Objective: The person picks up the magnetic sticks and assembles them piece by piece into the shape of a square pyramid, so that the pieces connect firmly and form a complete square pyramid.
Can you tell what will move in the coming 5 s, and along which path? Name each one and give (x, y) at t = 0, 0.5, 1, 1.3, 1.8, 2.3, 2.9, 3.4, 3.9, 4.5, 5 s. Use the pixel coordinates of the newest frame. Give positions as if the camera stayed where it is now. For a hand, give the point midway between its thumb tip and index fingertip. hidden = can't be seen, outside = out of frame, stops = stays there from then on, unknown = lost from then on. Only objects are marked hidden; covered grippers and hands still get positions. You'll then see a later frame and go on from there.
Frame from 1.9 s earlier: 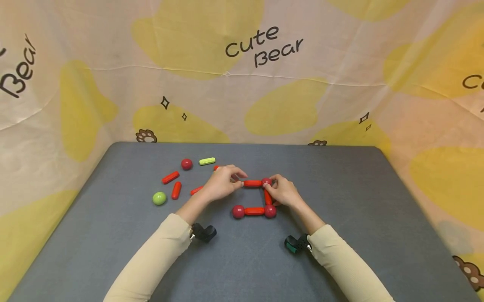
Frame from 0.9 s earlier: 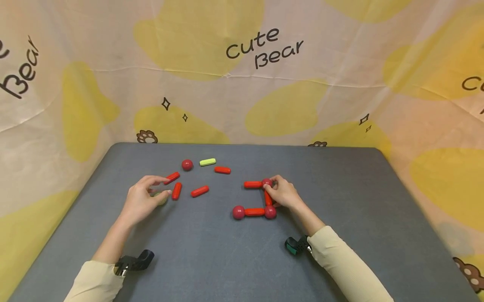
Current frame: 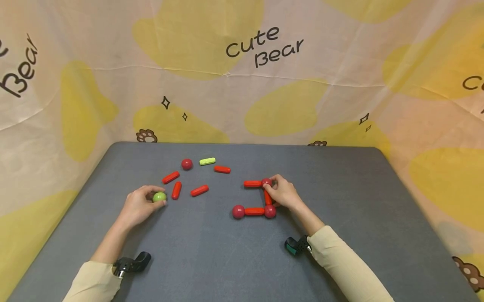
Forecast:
green magnetic ball: (160, 198) (173, 188) (205, 181) (219, 182) (233, 184) (238, 185) stops
left hand: (161, 197) (174, 188) (206, 181) (221, 181) (234, 183) (239, 184) (238, 184) (216, 180) (200, 184) (201, 190) (202, 189)

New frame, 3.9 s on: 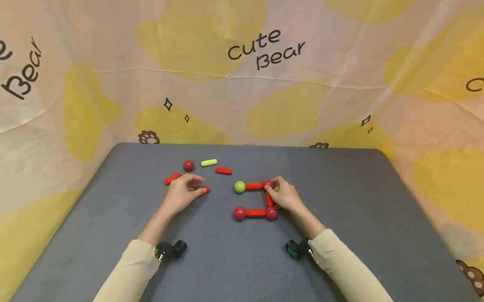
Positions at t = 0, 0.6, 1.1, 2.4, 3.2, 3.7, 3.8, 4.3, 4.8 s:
red magnetic stick: (205, 191) (201, 192) (203, 191) (231, 198) (237, 199) stops
left hand: (202, 186) (202, 192) (203, 191) (231, 196) (235, 197) (237, 198) (237, 198) (238, 198) (233, 191)

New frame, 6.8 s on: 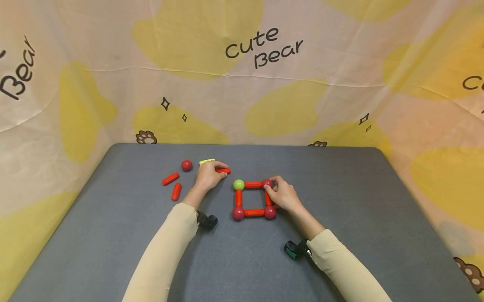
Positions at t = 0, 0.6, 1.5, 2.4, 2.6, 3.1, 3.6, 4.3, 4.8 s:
red magnetic stick: (223, 170) (222, 169) (229, 176) (238, 201) (238, 203) (238, 204) (238, 205) (241, 207) (248, 209)
left hand: (224, 170) (224, 169) (229, 179) (237, 204) (238, 206) (237, 208) (229, 189) (237, 185) (231, 191)
right hand: (264, 185) (264, 185) (264, 185) (264, 185) (264, 185) (265, 183) (267, 195) (265, 201) (265, 195)

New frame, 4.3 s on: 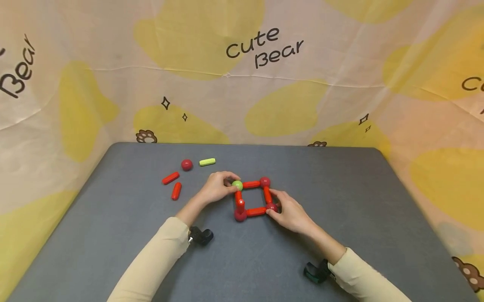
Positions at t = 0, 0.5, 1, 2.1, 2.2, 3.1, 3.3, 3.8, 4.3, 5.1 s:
green magnetic ball: (237, 185) (233, 190) (232, 198) stops
red magnetic stick: (239, 196) (239, 203) (243, 207) stops
red magnetic stick: (240, 206) (248, 209) (256, 209) stops
red magnetic stick: (176, 191) (176, 191) (176, 191) hidden hidden (177, 190) (178, 190) (180, 189) (192, 180) (224, 186)
left hand: (237, 185) (231, 191) (230, 198) (208, 187) (202, 185) (175, 186) (176, 186) (176, 187) (191, 181) (223, 188)
right hand: (265, 201) (265, 195) (265, 190) stops

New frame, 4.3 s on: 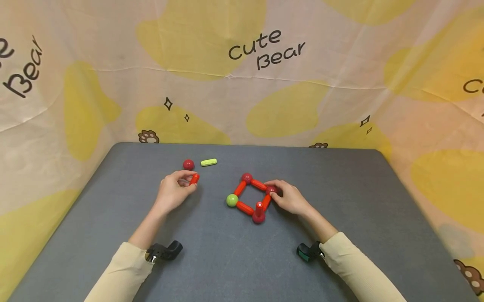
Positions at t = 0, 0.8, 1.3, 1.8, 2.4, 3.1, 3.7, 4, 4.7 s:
green magnetic ball: (232, 200) (232, 200) (232, 200) (234, 202) (235, 203) (241, 208) stops
red magnetic stick: (245, 208) (245, 208) (245, 208) (245, 208) (249, 209) (255, 207) stops
red magnetic stick: (259, 209) (259, 209) (259, 209) (259, 209) (264, 206) (272, 199) stops
red magnetic stick: (194, 180) (225, 187) (231, 192) (232, 192) (234, 195) (239, 200) stops
left hand: (192, 181) (224, 188) (230, 192) (230, 194) (232, 202) (237, 208) (229, 194) (233, 182) (236, 181)
right hand: (265, 190) (265, 190) (265, 190) (265, 190) (268, 186) (262, 179) (272, 188) (272, 199) (266, 198)

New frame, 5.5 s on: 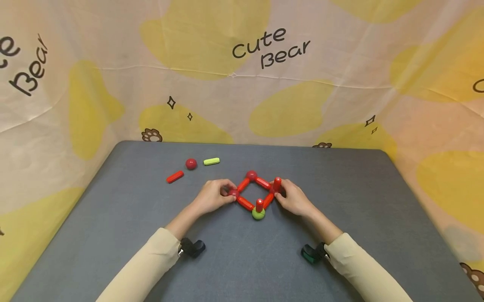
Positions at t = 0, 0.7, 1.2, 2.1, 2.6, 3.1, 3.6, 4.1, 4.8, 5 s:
red magnetic stick: (175, 176) (175, 176) (175, 176) (175, 176) (177, 175) (178, 174) (189, 173) (207, 174) (230, 185) (233, 188)
left hand: (233, 195) (232, 197) (211, 181) (175, 170) (176, 175) (178, 174) (189, 174) (207, 177) (229, 187) (232, 189)

